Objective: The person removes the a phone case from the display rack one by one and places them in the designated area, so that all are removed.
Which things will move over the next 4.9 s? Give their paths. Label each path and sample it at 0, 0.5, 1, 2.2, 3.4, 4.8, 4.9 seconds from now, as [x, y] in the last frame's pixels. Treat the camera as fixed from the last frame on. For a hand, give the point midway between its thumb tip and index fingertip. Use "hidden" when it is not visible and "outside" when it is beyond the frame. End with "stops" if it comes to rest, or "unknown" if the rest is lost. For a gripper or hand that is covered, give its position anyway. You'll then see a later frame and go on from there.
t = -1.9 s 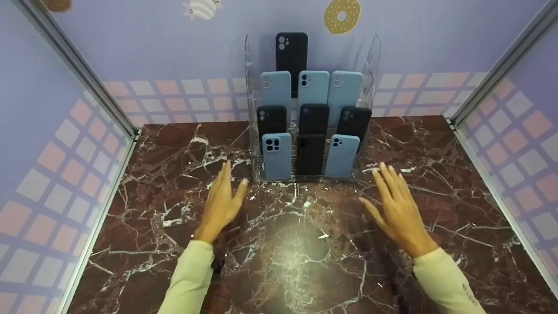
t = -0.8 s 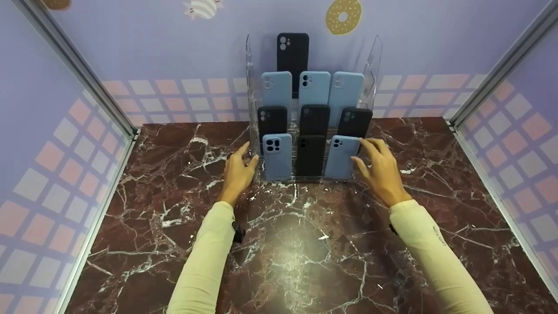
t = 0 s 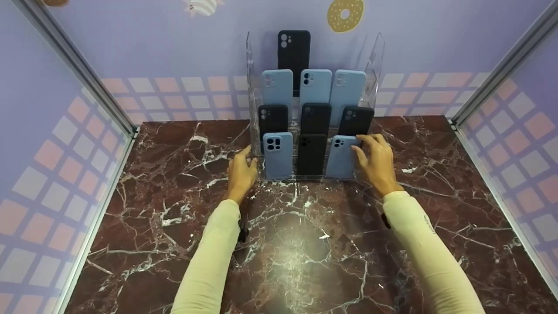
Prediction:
blue phone case with small camera holes: [343, 157] [341, 159] [342, 158] [344, 150] [292, 197] [265, 214] [265, 214]
right hand: [352, 138] [352, 139] [355, 139] [362, 134] [302, 171] [271, 183] [270, 183]

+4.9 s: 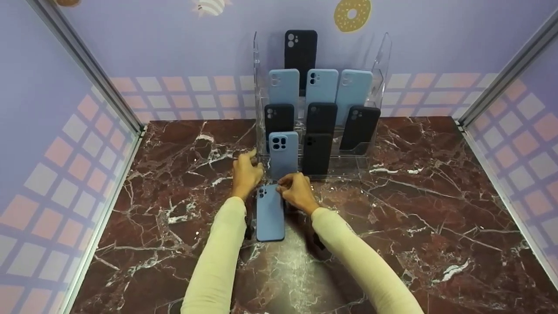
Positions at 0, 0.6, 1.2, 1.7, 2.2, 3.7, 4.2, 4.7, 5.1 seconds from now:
black phone case: [316, 155] [316, 155] [316, 155] [316, 155] [316, 155] [318, 154] [322, 149] [318, 170] [309, 196]
right hand: [276, 182] [278, 183] [290, 172] [319, 141] [326, 132] [330, 133] [336, 128] [330, 144] [321, 168]

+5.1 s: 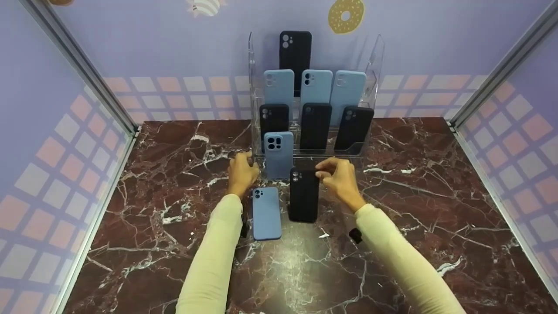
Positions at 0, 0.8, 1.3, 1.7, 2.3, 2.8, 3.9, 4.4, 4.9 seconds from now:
black phone case: [304, 195] [298, 211] [294, 213] [291, 213] [290, 213] stops
blue phone case with large camera holes: [278, 155] [278, 155] [278, 155] [278, 155] [278, 155] [278, 155] [278, 155] [278, 153] [289, 149]
right hand: [315, 168] [306, 181] [301, 183] [299, 183] [298, 183] [300, 167] [287, 135] [288, 135] [301, 132]

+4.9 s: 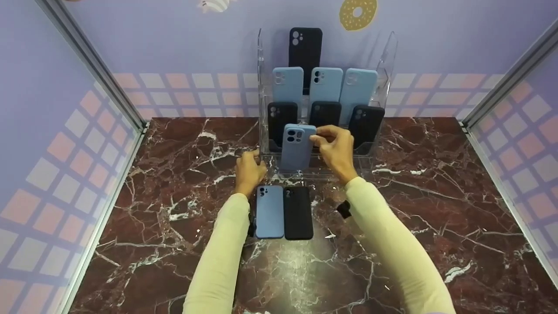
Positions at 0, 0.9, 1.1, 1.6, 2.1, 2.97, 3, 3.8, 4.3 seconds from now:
blue phone case with large camera holes: [297, 147] [326, 173] [331, 183] [332, 205] [329, 212] [319, 211] [319, 211] [309, 210] [309, 211]
right hand: [310, 131] [339, 153] [343, 162] [342, 181] [336, 186] [325, 186] [324, 186] [316, 186] [317, 186]

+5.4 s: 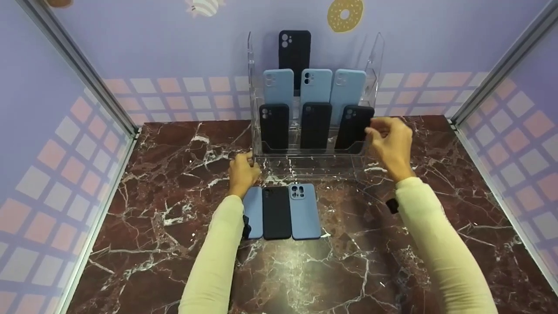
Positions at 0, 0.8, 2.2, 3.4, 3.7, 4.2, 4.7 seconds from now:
black phone case: [354, 127] [354, 127] [363, 120] [345, 186] [341, 200] [337, 207] [335, 208]
right hand: [366, 121] [369, 108] [383, 104] [357, 160] [351, 172] [345, 177] [341, 179]

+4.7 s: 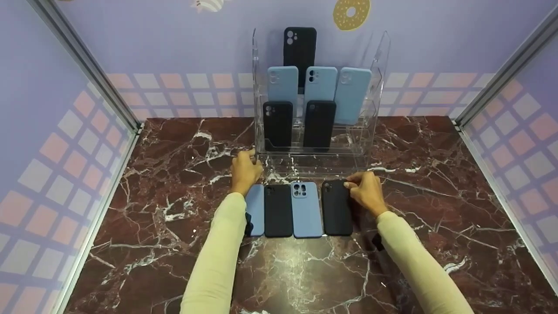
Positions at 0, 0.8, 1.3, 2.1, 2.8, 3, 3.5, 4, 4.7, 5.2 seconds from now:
black phone case: [337, 208] [327, 208] [321, 209] stops
black phone case: [319, 124] [319, 124] [319, 124] [319, 124] [319, 124] [319, 124] [319, 125] [321, 127] [330, 121] [341, 138]
right hand: [343, 178] [332, 179] [325, 179] [330, 154] [332, 107] [330, 103] [329, 104] [334, 107] [348, 102] [356, 114]

